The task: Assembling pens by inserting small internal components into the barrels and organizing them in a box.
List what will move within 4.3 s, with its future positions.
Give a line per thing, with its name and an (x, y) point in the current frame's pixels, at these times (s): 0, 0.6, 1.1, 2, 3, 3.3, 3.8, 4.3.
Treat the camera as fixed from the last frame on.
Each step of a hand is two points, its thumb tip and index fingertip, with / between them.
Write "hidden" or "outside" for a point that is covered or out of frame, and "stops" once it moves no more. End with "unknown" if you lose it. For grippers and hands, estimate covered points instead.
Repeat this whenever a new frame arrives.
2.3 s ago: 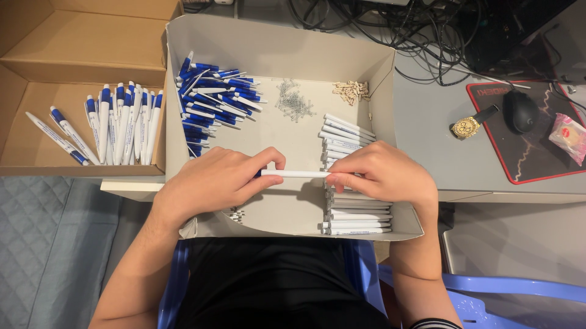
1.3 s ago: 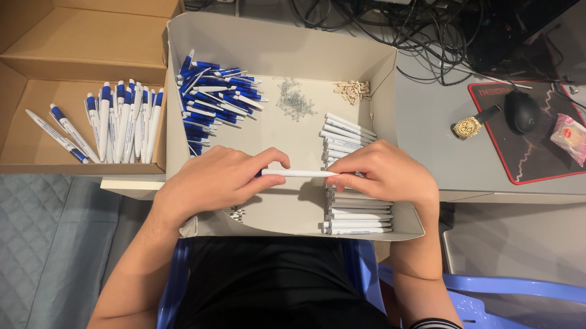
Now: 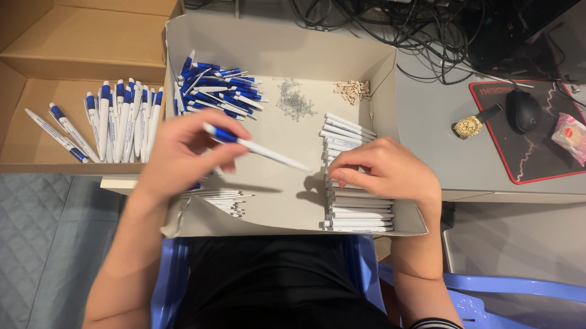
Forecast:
assembled white and blue pen: (255, 147) (98, 67) (111, 96) (123, 117) stops
thin white ink refill: hidden hidden hidden hidden hidden hidden (247, 168) (295, 70)
left hand: (246, 151)/(248, 135) (69, 23)/outside (104, 58)/(98, 39) (133, 91)/(112, 87) (215, 199)/(213, 192) (217, 197)/(215, 196) (243, 170)/(238, 173) (272, 74)/(274, 74)
right hand: (333, 169)/(334, 180) (334, 171)/(333, 177) (335, 171)/(335, 177) (334, 172)/(335, 179) (343, 168)/(335, 176) (344, 166)/(336, 176) stops

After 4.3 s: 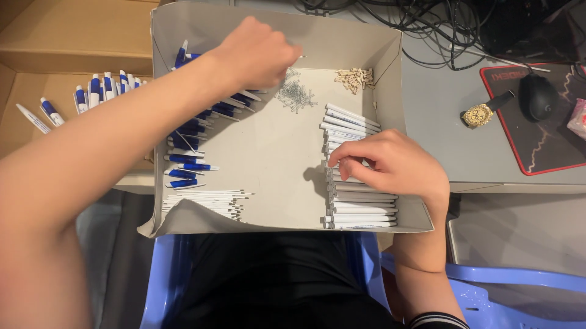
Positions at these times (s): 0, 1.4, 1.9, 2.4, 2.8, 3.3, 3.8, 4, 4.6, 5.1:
thin white ink refill: (295, 57) (298, 50) (310, 119) (302, 129) (303, 145) (311, 150) (314, 151) (310, 149) (302, 137) (300, 108)
small metal spring: hidden hidden (343, 132) (342, 135) (348, 133) (343, 136) (336, 143) (336, 145) (333, 142) (318, 111)
left hand: (271, 62)/(273, 61) (321, 64)/(318, 71) (338, 131)/(339, 136) (324, 143)/(322, 147) (318, 155)/(304, 161) (321, 166)/(311, 166) (323, 165)/(321, 160) (321, 161)/(330, 148) (327, 140)/(325, 141) (314, 109)/(310, 119)
right hand: (349, 163)/(336, 169) (347, 147)/(332, 140) (346, 149)/(334, 140) (348, 142)/(342, 137) (351, 138)/(347, 134) (350, 141)/(344, 138) (347, 147)/(339, 144) (347, 148)/(339, 144) (347, 147)/(336, 145) (347, 139)/(331, 121)

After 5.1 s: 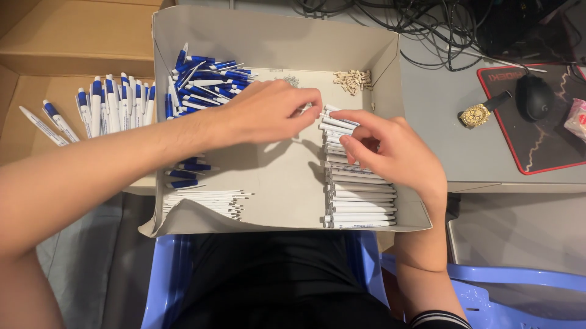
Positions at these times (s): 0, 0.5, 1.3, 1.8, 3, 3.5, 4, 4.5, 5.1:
thin white ink refill: (300, 109) (321, 89) (322, 62) (258, 102) (251, 126) (267, 135) hidden hidden hidden
white pen barrel: (346, 112) (346, 114) (348, 83) (319, 114) (323, 141) (320, 144) (317, 147) (302, 152) (288, 142)
small metal spring: (318, 111) (332, 93) (337, 65) (283, 105) (271, 126) hidden hidden hidden hidden
left hand: (314, 109)/(310, 119) (315, 101)/(322, 96) (316, 76)/(320, 71) (269, 118)/(277, 106) (259, 129)/(267, 125) (261, 135)/(272, 127) (284, 143)/(273, 138) (279, 137)/(271, 133) (279, 139)/(280, 136)
right hand: (347, 139)/(331, 121) (348, 149)/(343, 151) (345, 148)/(344, 151) (344, 143)/(332, 129) (342, 148)/(328, 162) (338, 153)/(342, 175) (338, 155)/(339, 174) (333, 163)/(327, 162) (333, 163)/(329, 164)

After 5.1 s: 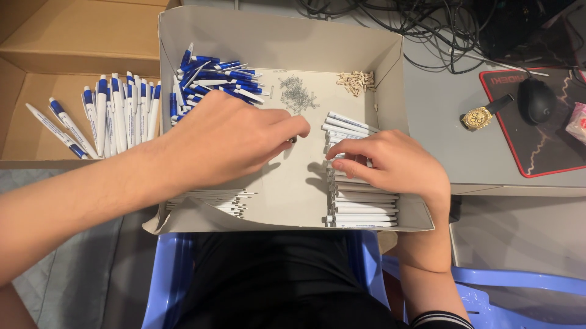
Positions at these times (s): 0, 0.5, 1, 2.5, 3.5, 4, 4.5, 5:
white pen barrel: (293, 141) (290, 159) (290, 158) (288, 156) (292, 156) (292, 157) (291, 157) (296, 143)
small beige plastic click part: hidden hidden hidden (326, 86) (301, 138) (300, 138) (297, 142) hidden
left hand: (283, 138)/(284, 135) (271, 142)/(271, 148) (278, 144)/(283, 144) (275, 138)/(274, 147) (292, 144)/(281, 136) (292, 144)/(279, 136) (291, 146)/(279, 134) (290, 144)/(286, 124)
right hand: (337, 163)/(332, 164) (349, 143)/(343, 148) (351, 75)/(344, 85) (337, 92)/(331, 86) (309, 136)/(309, 138) (311, 132)/(309, 135) (306, 139)/(297, 141) (303, 138)/(301, 137)

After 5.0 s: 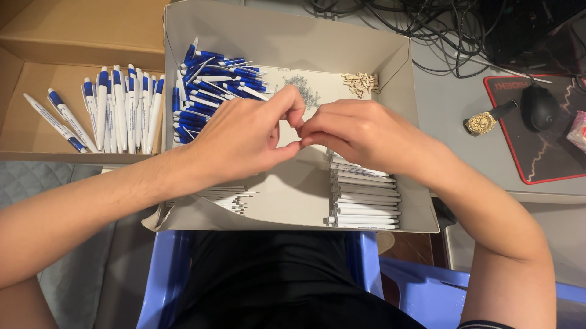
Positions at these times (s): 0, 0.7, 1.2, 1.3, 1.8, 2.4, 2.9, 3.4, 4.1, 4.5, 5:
white pen barrel: (301, 143) (307, 140) (314, 146) (314, 147) (310, 150) (303, 152) (305, 149) (300, 147) (297, 154) stops
small beige plastic click part: hidden hidden hidden hidden hidden hidden (326, 128) (326, 126) (309, 141) stops
left hand: (295, 144)/(292, 124) (303, 132)/(302, 134) (301, 136)/(297, 146) (300, 137)/(296, 147) (303, 140)/(297, 145) (307, 144)/(300, 126) (310, 137)/(309, 134) (306, 144)/(304, 134) (306, 150)/(299, 130) stops
right hand: (309, 139)/(306, 137) (342, 119)/(333, 122) (335, 148)/(327, 134) (326, 157)/(325, 142) (344, 150)/(342, 150) (346, 122)/(309, 128) (337, 122)/(326, 128) (331, 132)/(326, 115) (323, 141)/(314, 140) (327, 134)/(314, 138) (322, 140)/(311, 140)

